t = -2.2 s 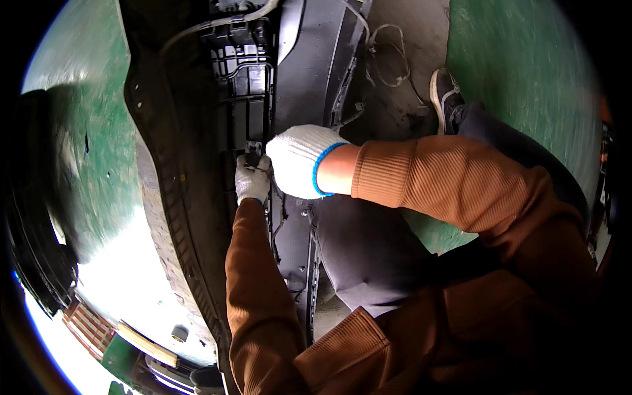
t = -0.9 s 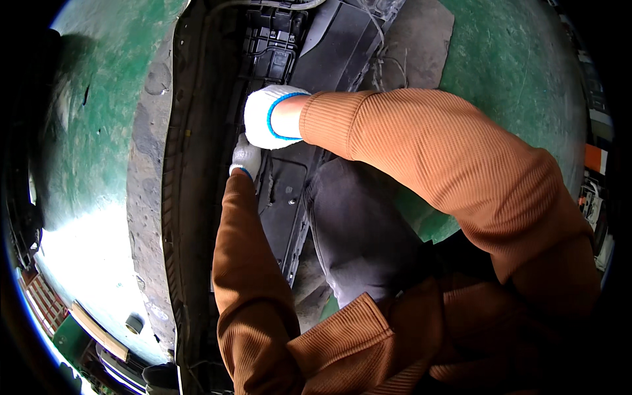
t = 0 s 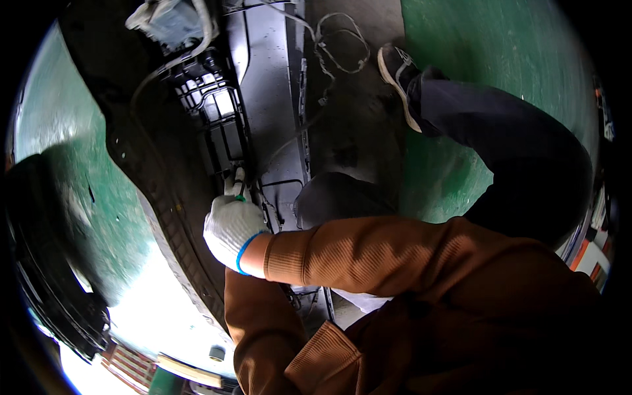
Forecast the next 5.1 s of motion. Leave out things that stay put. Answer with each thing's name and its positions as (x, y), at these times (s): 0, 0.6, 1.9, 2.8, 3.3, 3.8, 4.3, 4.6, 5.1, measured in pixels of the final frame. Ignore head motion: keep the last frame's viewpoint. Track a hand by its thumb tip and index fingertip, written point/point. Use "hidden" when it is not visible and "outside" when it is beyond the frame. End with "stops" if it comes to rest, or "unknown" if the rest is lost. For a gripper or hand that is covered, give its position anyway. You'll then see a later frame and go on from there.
green-handled screwdriver: (240, 198) hidden (261, 202) (288, 162) (283, 165) (277, 170) (278, 176) (279, 169) (287, 153)
right hand: (224, 230)/(228, 218) (251, 222)/(248, 198) (256, 221)/(255, 216) (297, 176)/(291, 171) (290, 172)/(284, 172) (283, 176)/(286, 179) (288, 181)/(287, 179) (289, 173)/(286, 172) (295, 157)/(286, 156)

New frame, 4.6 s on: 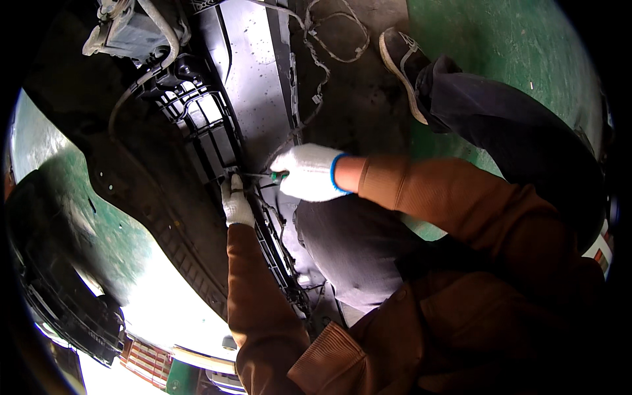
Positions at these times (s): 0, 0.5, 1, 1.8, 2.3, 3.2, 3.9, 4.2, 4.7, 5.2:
green-handled screwdriver: (276, 176) (284, 158) (288, 159) (288, 164) (295, 168) (263, 189) (253, 205) (250, 211) (245, 215) (254, 221)
left hand: (235, 175)/(237, 171) (234, 175)/(235, 172) (235, 177)/(236, 171) (234, 176)/(233, 172) (238, 175)/(235, 171) (240, 171)/(238, 167) (236, 178)/(237, 175) (234, 187)/(236, 181) (230, 198)/(233, 191) (236, 172)/(237, 170)
right hand: (287, 181)/(285, 177) (293, 163)/(284, 159) (300, 160)/(289, 159) (298, 165)/(290, 162) (306, 164)/(294, 161) (270, 191)/(272, 195) (236, 220)/(239, 199) (233, 242)/(236, 215) (232, 252)/(237, 217) (248, 237)/(243, 213)

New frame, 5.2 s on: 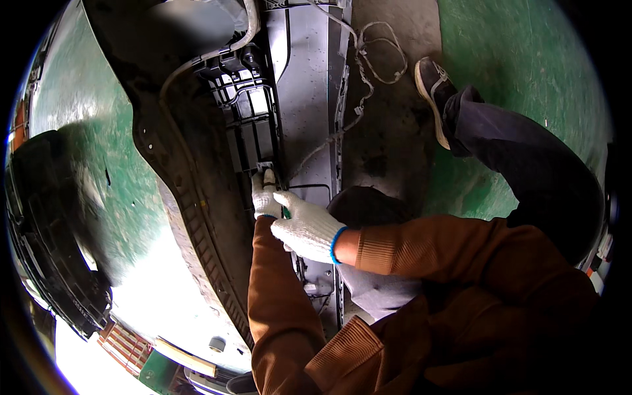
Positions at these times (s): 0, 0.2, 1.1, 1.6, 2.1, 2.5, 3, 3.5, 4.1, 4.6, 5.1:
green-handled screwdriver: (285, 210) hidden hidden (299, 196) (304, 194) (304, 193) (285, 196) (295, 199) (299, 192) (317, 150) (326, 174)
left hand: (267, 169)/(267, 168) (269, 171)/(268, 168) (269, 168)/(262, 169) (271, 164)/(266, 165) (262, 165)/(266, 163) (266, 161)/(266, 162) (268, 166)/(261, 171) (270, 171)/(265, 177) (272, 169)/(267, 173) (275, 164)/(265, 170) (279, 161)/(267, 162)
right hand: (278, 223)/(275, 202) (269, 222)/(272, 205) (270, 227)/(266, 206) (296, 211)/(289, 189) (302, 205)/(292, 191) (303, 204)/(293, 189) (276, 212)/(284, 194) (289, 218)/(285, 206) (300, 214)/(299, 210) (327, 177)/(316, 159) (345, 186)/(324, 165)

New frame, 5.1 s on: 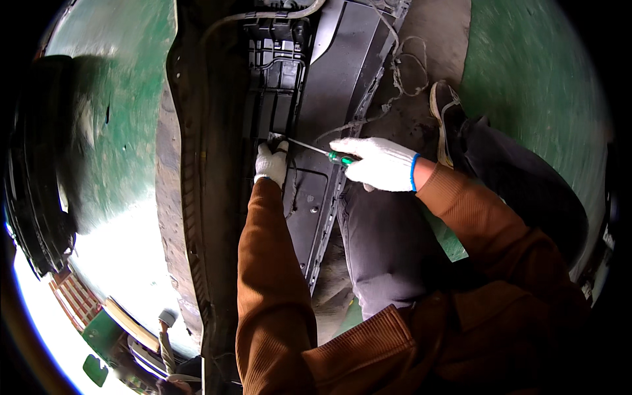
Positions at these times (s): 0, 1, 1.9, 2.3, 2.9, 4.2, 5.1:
green-handled screwdriver: (335, 157) (329, 148) (330, 134) (325, 141) (276, 128) (314, 191) (315, 188)
left hand: (284, 143)/(271, 142) (287, 146)/(273, 140) (286, 146)/(265, 144) (289, 145)/(268, 145) (289, 147)/(268, 144) (254, 135)/(277, 138) (258, 130)/(287, 135)
right hand: (352, 171)/(334, 149) (347, 159)/(330, 139) (350, 146)/(335, 126) (342, 152)/(330, 132) (281, 137)/(284, 126) (289, 191)/(282, 186) (295, 184)/(294, 179)

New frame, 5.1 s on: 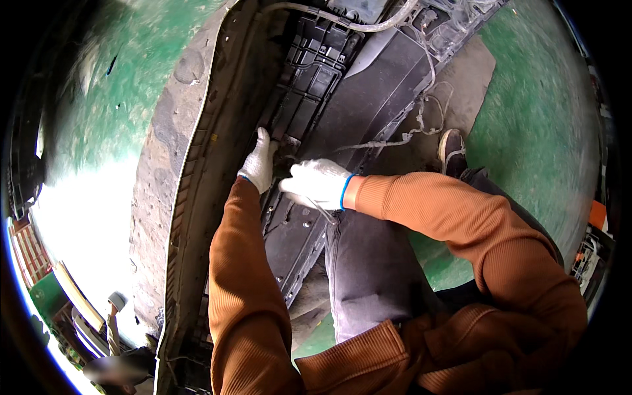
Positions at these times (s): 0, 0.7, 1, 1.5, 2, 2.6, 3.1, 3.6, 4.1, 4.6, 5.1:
green-handled screwdriver: (315, 204) (293, 174) (335, 138) (338, 135) (337, 138) (301, 130) (315, 119) (308, 126) (303, 130) (302, 127) (300, 137)
left hand: (260, 132)/(285, 145) (279, 147)/(282, 147) (282, 158)/(282, 149) (291, 157)/(268, 145) (296, 154)/(272, 145) (298, 156)/(272, 145) (299, 153)/(274, 147) (300, 155)/(273, 149) (299, 153)/(275, 149) (300, 155)/(273, 148) (303, 163)/(270, 148)
right hand: (295, 197)/(295, 191) (304, 183)/(293, 178) (325, 137)/(316, 139) (323, 130)/(323, 143) (316, 143)/(317, 150) (292, 145)/(300, 141) (293, 128)/(301, 129) (289, 142)/(308, 135) (285, 140)/(305, 134) (284, 138)/(304, 133) (287, 149)/(303, 142)

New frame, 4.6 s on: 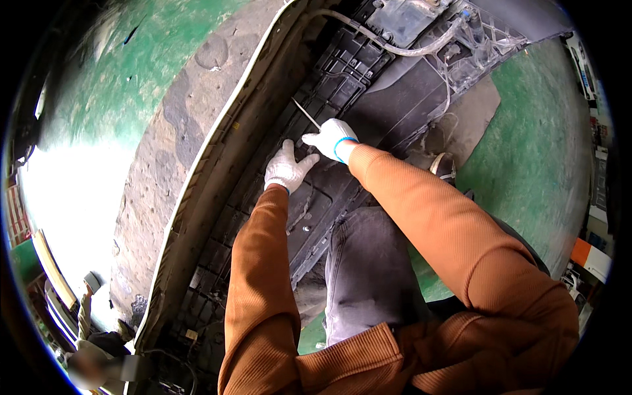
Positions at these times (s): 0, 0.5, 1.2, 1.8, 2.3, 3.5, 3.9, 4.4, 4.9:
green-handled screwdriver: (323, 131) (319, 141) (310, 140) (314, 141) (319, 136) (307, 169) (297, 179) (308, 176) (389, 166)
left hand: (317, 157)/(290, 147) (318, 165)/(287, 145) (293, 171)/(282, 145) (294, 172)/(284, 148) (297, 167)/(286, 142) (265, 213)/(246, 200) unknown
right hand: (304, 139)/(323, 137) (305, 149)/(320, 146) (301, 148)/(317, 144) (301, 149)/(317, 144) (304, 145)/(317, 143) (303, 180)/(297, 171) (301, 190)/(296, 177) (314, 179)/(306, 171) (396, 157)/(385, 155)

